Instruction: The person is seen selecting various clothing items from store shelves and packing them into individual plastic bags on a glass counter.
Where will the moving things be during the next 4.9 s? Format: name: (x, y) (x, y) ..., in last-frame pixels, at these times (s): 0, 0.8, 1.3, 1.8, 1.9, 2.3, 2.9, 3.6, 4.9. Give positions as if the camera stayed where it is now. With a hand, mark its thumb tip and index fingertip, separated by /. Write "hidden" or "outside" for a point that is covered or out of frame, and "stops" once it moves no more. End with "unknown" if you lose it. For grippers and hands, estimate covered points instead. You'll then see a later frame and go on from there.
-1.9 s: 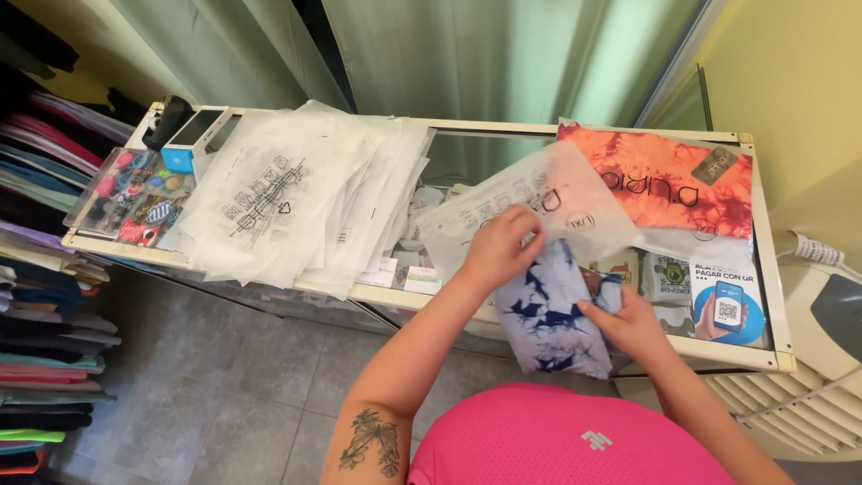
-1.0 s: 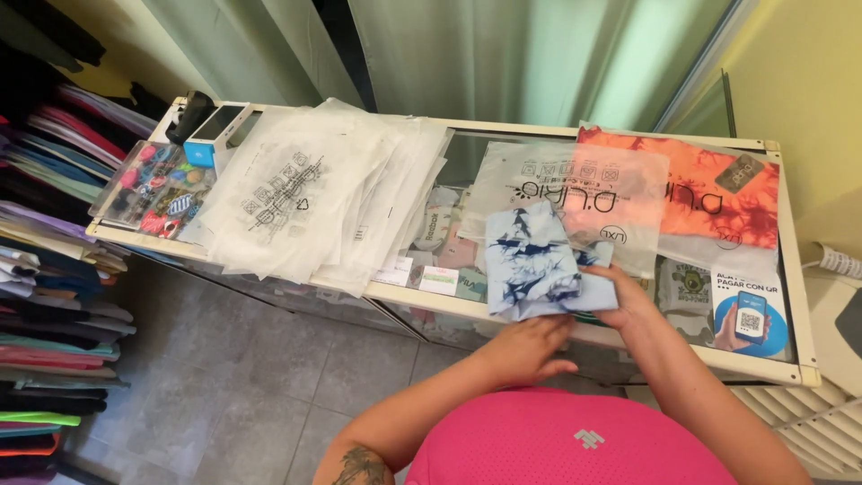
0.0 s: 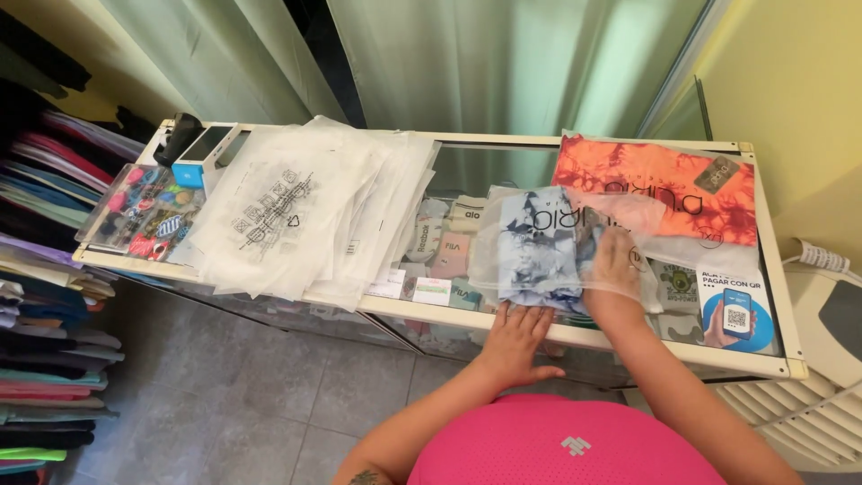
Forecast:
blue tie-dye garment: (552, 253) (540, 262) (518, 269) (509, 268) (512, 272) (557, 283) (525, 276) (529, 291) (507, 286)
clear plastic bag with black logo: (566, 247) (558, 260) (537, 265) (541, 261) (547, 266) (560, 276) (539, 275) (532, 289) (507, 285)
left hand: (561, 379)/(550, 311) (545, 379)/(549, 322) (521, 369)/(518, 330) (509, 373)/(516, 329) (506, 373)/(514, 332) (495, 365)/(496, 350) (450, 297)/(449, 308) (429, 327)/(429, 338) (415, 233)/(414, 240)
right hand: (583, 273)/(606, 229) (564, 288)/(570, 259) (529, 288)/(533, 274) (500, 276)/(495, 273) (501, 276)/(501, 274) (534, 290)/(533, 283) (476, 267)/(467, 257) (499, 284)/(535, 256) (578, 213)/(578, 196)

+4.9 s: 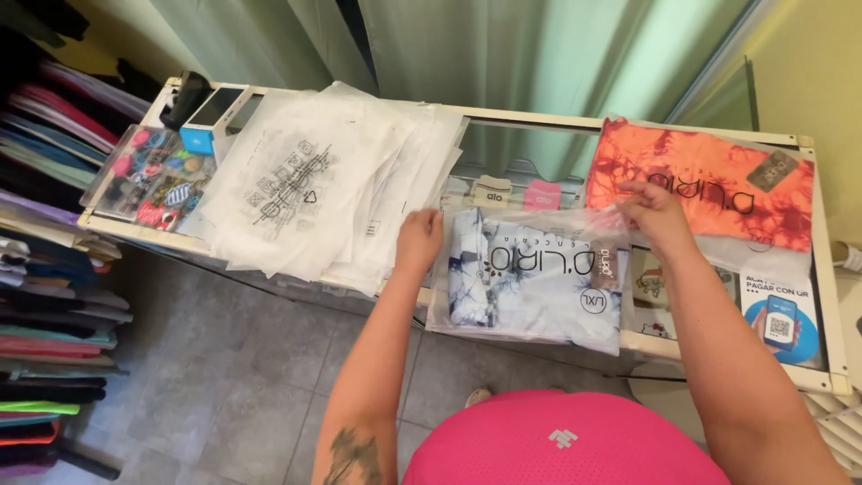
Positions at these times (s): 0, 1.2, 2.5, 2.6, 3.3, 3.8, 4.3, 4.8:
blue tie-dye garment: (535, 280) (556, 270) (568, 259) (571, 255) (571, 256) (567, 251) (563, 256) (561, 258)
clear plastic bag with black logo: (531, 276) (554, 267) (565, 262) (565, 260) (567, 260) (566, 254) (563, 261) (560, 264)
left hand: (438, 218)/(436, 225) (464, 191)/(460, 195) (543, 375)/(558, 335) (543, 377)/(559, 336) (542, 379)/(557, 334) (538, 382)/(556, 333) (541, 383)/(554, 336) (529, 379)/(548, 347)
right hand: (620, 206)/(621, 186) (662, 198)/(674, 184) (580, 305)/(570, 281) (559, 301)/(548, 277) (509, 248)/(496, 233) (476, 255)/(490, 212) (481, 304)/(486, 267) (535, 300)/(546, 258)

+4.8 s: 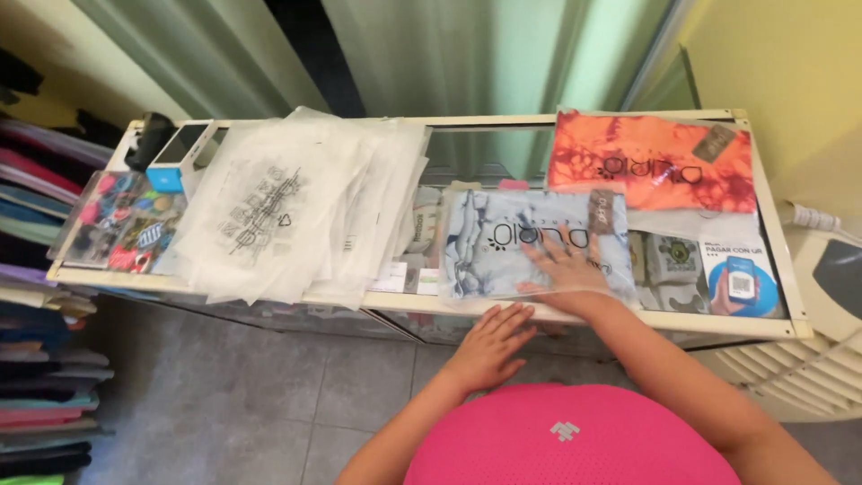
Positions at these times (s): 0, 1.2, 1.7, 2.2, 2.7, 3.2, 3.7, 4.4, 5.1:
left hand: (522, 367)/(535, 332) (521, 245)/(497, 209) (476, 258)/(476, 237) (505, 329)/(492, 280) (642, 332)/(629, 324) (591, 324)/(583, 321) (433, 311)/(438, 313) (519, 239)/(503, 203) (525, 246)/(504, 210)
right hand: (517, 289)/(522, 247) (531, 254)/(547, 216) (598, 267)/(597, 241) (639, 340)/(635, 319) (643, 337)/(640, 325) (641, 323)/(641, 319) (644, 321)/(643, 318) (530, 250)/(538, 210) (521, 258)/(533, 219)

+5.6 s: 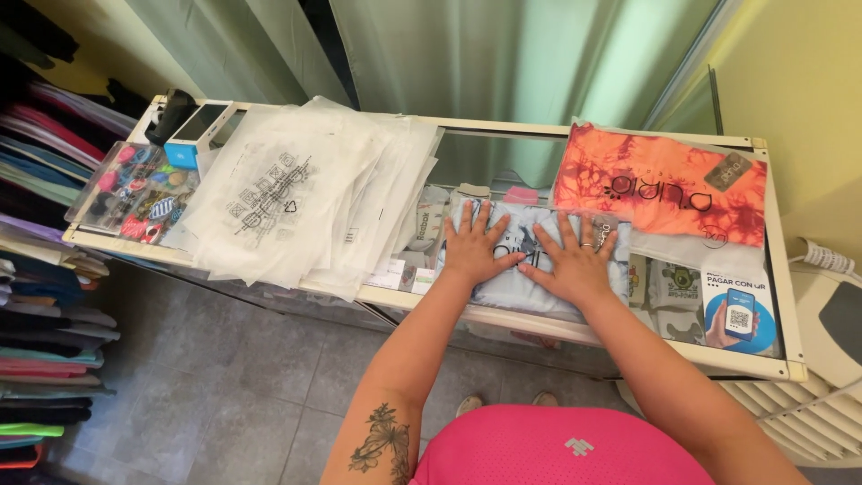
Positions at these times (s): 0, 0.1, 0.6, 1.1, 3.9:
left hand: (525, 257)/(508, 217) (525, 257)/(508, 218) (611, 263)/(613, 224) (534, 239)/(511, 207) outside
right hand: (519, 267)/(535, 229) (520, 267)/(535, 229) (624, 239)/(616, 214) (545, 264)/(560, 229) unknown

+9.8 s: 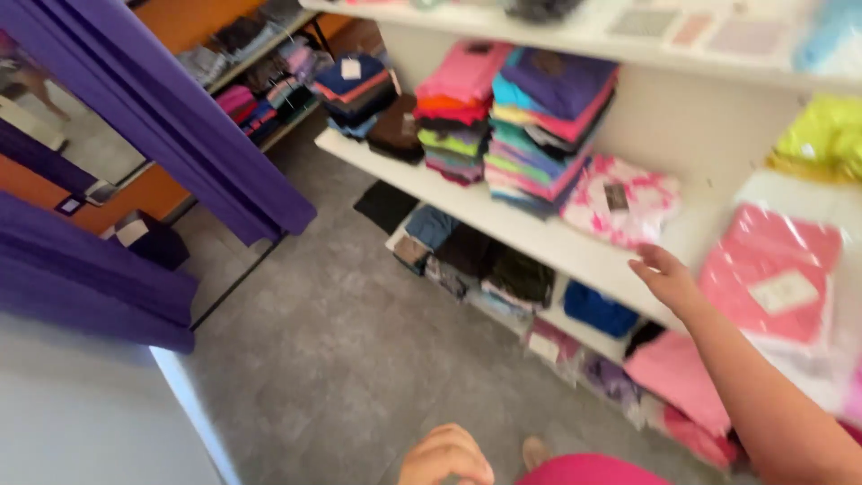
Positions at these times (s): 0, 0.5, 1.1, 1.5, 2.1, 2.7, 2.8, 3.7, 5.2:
pink and white tie-dye garment: (621, 201) (623, 203) (622, 171) (474, 269) (474, 427) outside outside hidden hidden
left hand: (482, 474)/(490, 480) (417, 313)/(422, 326) (422, 225)/(434, 229) (462, 267)/(511, 250) outside outside outside unknown
right hand: (631, 261)/(637, 247) (651, 191)/(672, 192) (659, 201)/(683, 185) (485, 314)/(496, 305) outside outside outside unknown

